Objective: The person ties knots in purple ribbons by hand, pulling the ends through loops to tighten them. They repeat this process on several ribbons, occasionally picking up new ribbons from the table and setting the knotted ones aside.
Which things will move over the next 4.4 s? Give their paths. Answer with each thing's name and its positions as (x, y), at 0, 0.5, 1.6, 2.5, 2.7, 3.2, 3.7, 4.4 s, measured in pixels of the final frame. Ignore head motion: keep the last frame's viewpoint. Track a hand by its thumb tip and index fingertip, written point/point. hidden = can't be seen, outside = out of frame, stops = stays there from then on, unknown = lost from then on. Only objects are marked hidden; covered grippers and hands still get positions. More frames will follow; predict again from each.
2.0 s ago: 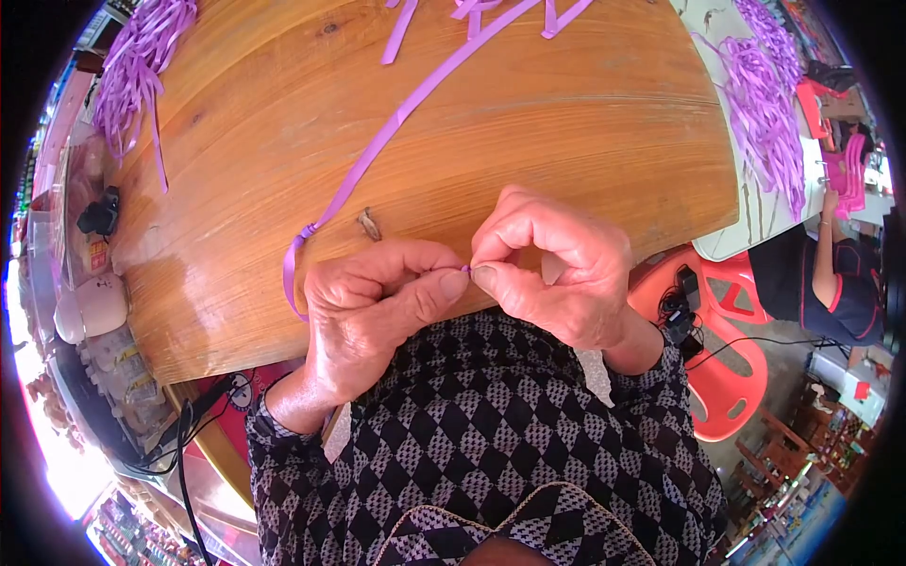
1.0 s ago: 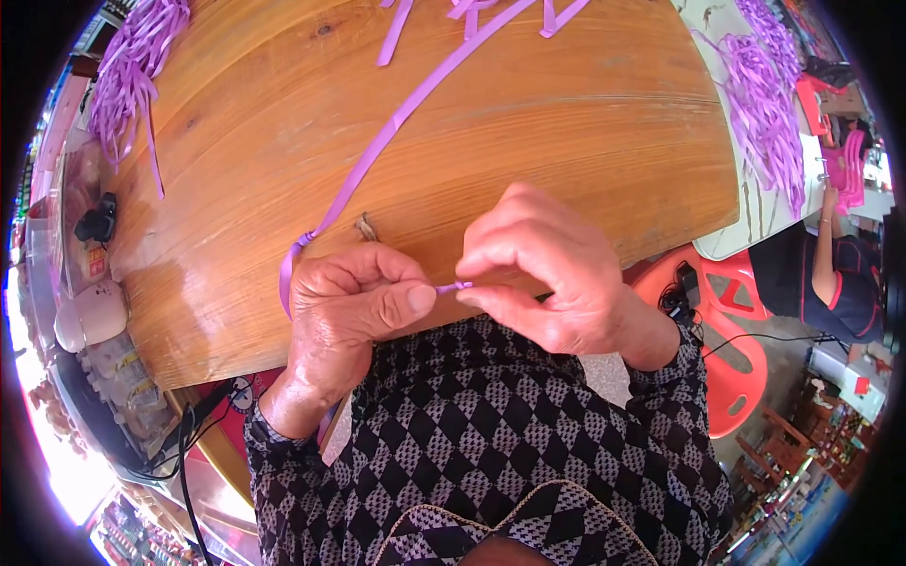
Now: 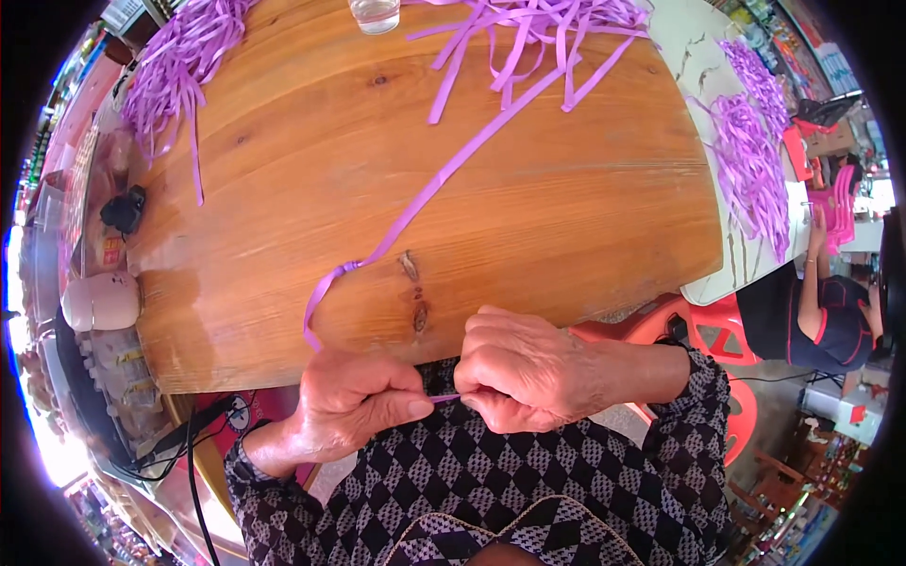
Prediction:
purple ribbon with plastic clasp: (385, 243) (384, 240) (318, 266) (428, 236) (341, 298) (347, 290) stops
left hand: (431, 410)/(417, 397) (152, 245)/(161, 248) (448, 287)/(457, 285) (405, 243)/(425, 236) (469, 324)/(479, 307) (465, 303)/(455, 283) (462, 292)/(461, 304) (467, 299)/(476, 277)
right hand: (476, 374)/(482, 385) (439, 217)/(432, 208) (533, 275)/(533, 268) (493, 345)/(483, 327) (494, 299)/(490, 278) (480, 291)/(467, 287) (484, 304)/(479, 291) (499, 294)/(508, 285)

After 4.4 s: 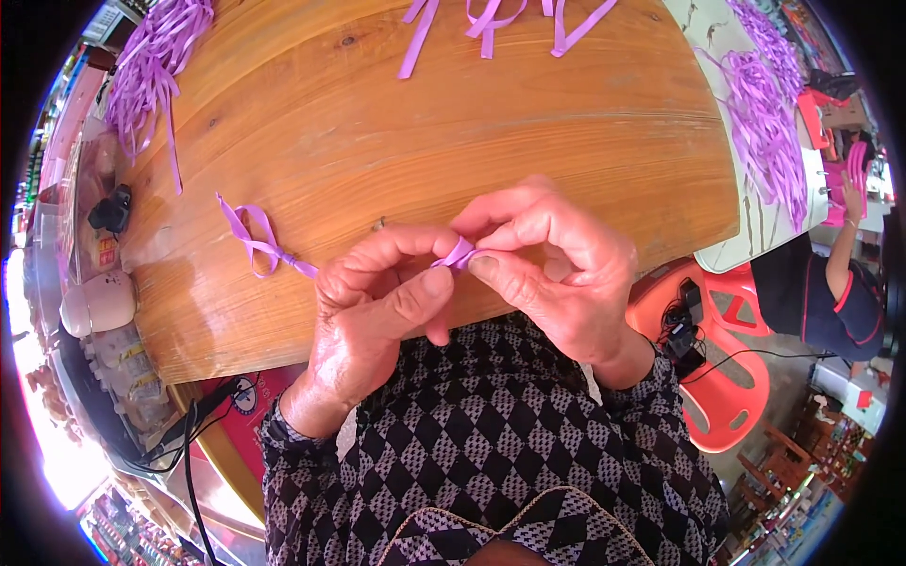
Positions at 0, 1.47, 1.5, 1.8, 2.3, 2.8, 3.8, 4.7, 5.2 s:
purple ribbon with plastic clasp: (304, 267) (298, 272) (298, 274) (292, 274) (368, 267) (283, 277) (287, 281) (297, 291) (299, 289)
left hand: (439, 268)/(451, 242) (435, 288)/(417, 269) (433, 287)/(414, 268) (423, 265)/(400, 248) (358, 277)/(354, 239) (432, 284)/(429, 256) (444, 275)/(443, 270) (445, 287)/(447, 274) (450, 282)/(452, 280)
right hand: (478, 261)/(487, 251) (468, 272)/(478, 270) (469, 271)/(481, 269) (452, 273)/(468, 272) (466, 276)/(471, 269) (468, 273)/(468, 273) (478, 272)/(482, 261) (465, 295)/(464, 262) (471, 290)/(474, 267)

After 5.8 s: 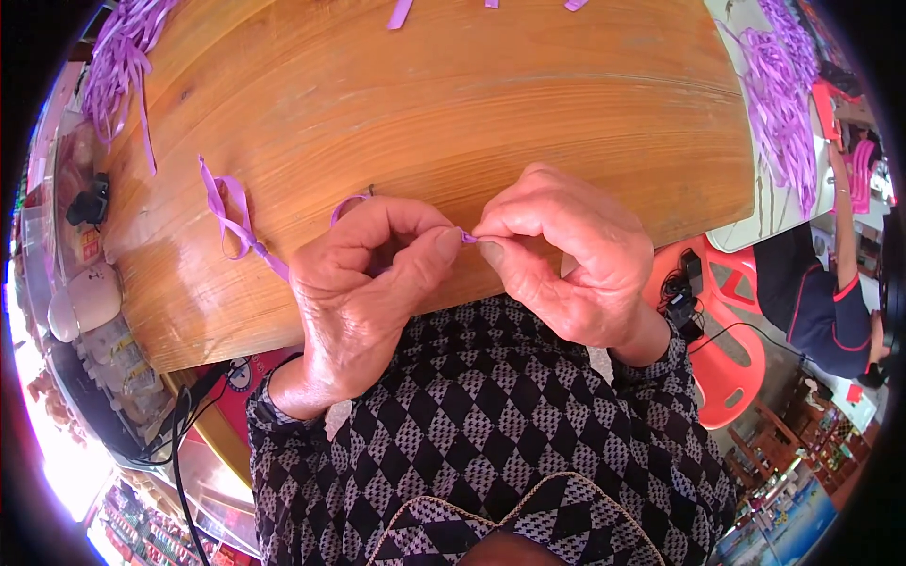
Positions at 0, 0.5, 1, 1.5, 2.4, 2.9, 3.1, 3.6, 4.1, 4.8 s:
purple ribbon with plastic clasp: (279, 267) (282, 268) (287, 276) (284, 271) (415, 247) (312, 201) (411, 227) (489, 134) (461, 92) (444, 95)
left hand: (449, 235)/(447, 238) (454, 254)/(453, 239) (459, 256)/(458, 259) (454, 280)/(447, 276) (398, 267)/(380, 258) (302, 245)/(300, 200) (392, 265)/(377, 162) (391, 270)/(393, 259) (122, 231)/(130, 252) (113, 240)/(119, 226)
right hand: (495, 240)/(498, 227) (511, 230)/(496, 235) (472, 282)/(480, 239) (504, 281)/(503, 267) (678, 206)/(698, 196) (690, 117)/(688, 87) (470, 213)/(439, 139) (423, 252)/(431, 243) (742, 125)/(743, 115) (797, 132)/(785, 101)

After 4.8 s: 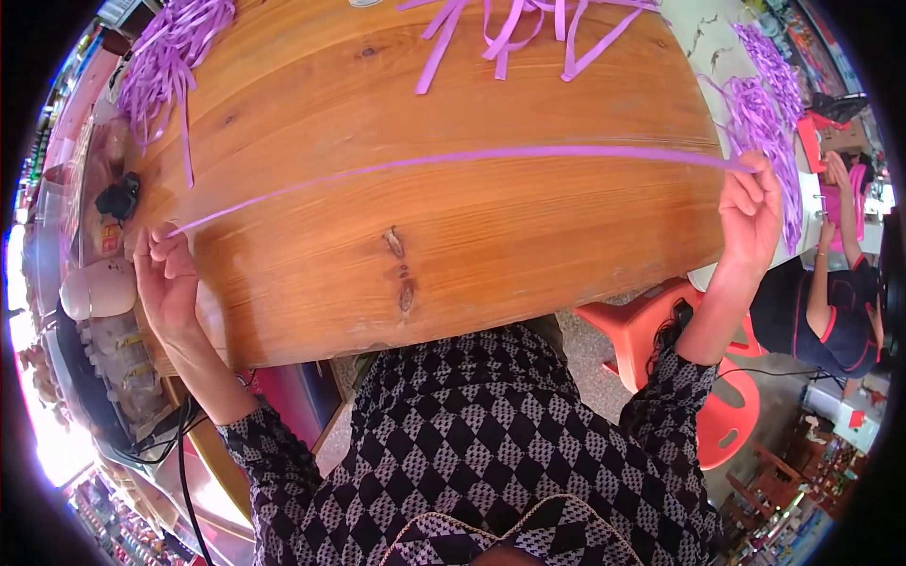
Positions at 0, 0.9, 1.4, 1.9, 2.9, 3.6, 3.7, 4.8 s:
purple ribbon with plastic clasp: (460, 156) (466, 185) (459, 186) (440, 180) (423, 189) (417, 187) (416, 185) (403, 183)
left hand: (140, 238)/(148, 226) (475, 265)/(470, 238) (484, 286)/(467, 234) (464, 327)/(448, 309) (485, 292)/(469, 262) (438, 279)/(433, 229) (430, 277)/(426, 228) (429, 262)/(438, 252)
right hand: (767, 169)/(755, 142) (486, 270)/(481, 218) (487, 258)/(492, 252) (493, 312)/(494, 315) (487, 267)/(478, 264) (475, 263)/(469, 253) (473, 261)/(468, 252) (483, 268)/(487, 243)

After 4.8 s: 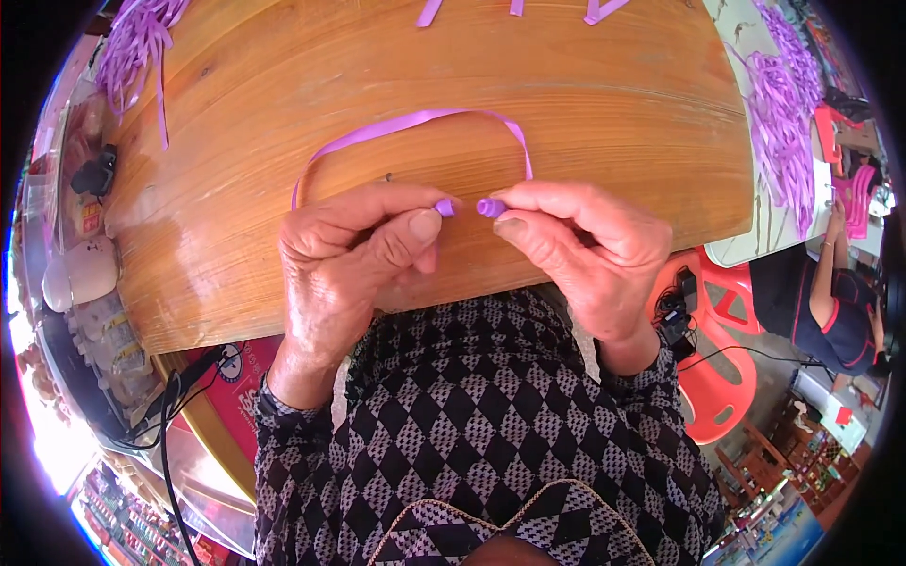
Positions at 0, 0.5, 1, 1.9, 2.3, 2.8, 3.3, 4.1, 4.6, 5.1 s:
left hand: (432, 217)/(442, 205) (440, 213)/(450, 206) (454, 225)/(462, 215) (456, 223)/(463, 205) (460, 228)/(466, 212) (462, 240)/(457, 220) (451, 247)/(467, 210) (472, 243)/(465, 233) (458, 212)/(470, 216) (468, 255)/(459, 235)
right hand: (497, 225)/(502, 195) (486, 229)/(489, 196) (496, 233)/(495, 208) (496, 217)/(501, 198) (498, 224)/(502, 206) (491, 231)/(499, 216) (502, 249)/(491, 226) (511, 246)/(498, 230) (485, 230)/(499, 207) (490, 249)/(495, 231)

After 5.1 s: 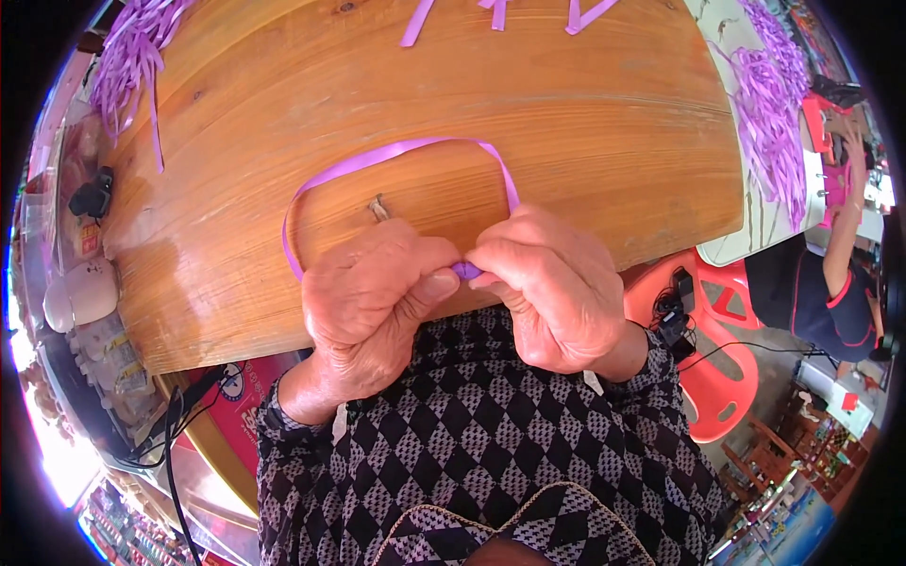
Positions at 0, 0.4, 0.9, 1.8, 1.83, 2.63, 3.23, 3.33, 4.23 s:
purple ribbon with plastic clasp: (379, 154) (382, 155) (381, 154) (376, 167) (377, 166) (371, 169) (374, 165) (369, 163) (381, 181)
left hand: (459, 272)/(450, 254) (474, 291)/(468, 277) (457, 272)/(455, 240) (441, 292)/(442, 258) (440, 292)/(440, 257) (423, 311)/(434, 251) (418, 315)/(448, 240) (415, 316)/(446, 245) (411, 247)/(409, 202)
right hand: (480, 266)/(484, 249) (498, 288)/(488, 270) (480, 263)/(486, 234) (471, 268)/(476, 259) (471, 270)/(475, 259) (463, 271)/(467, 273) (476, 255)/(477, 256) (475, 257)/(476, 258) (546, 225)/(543, 216)

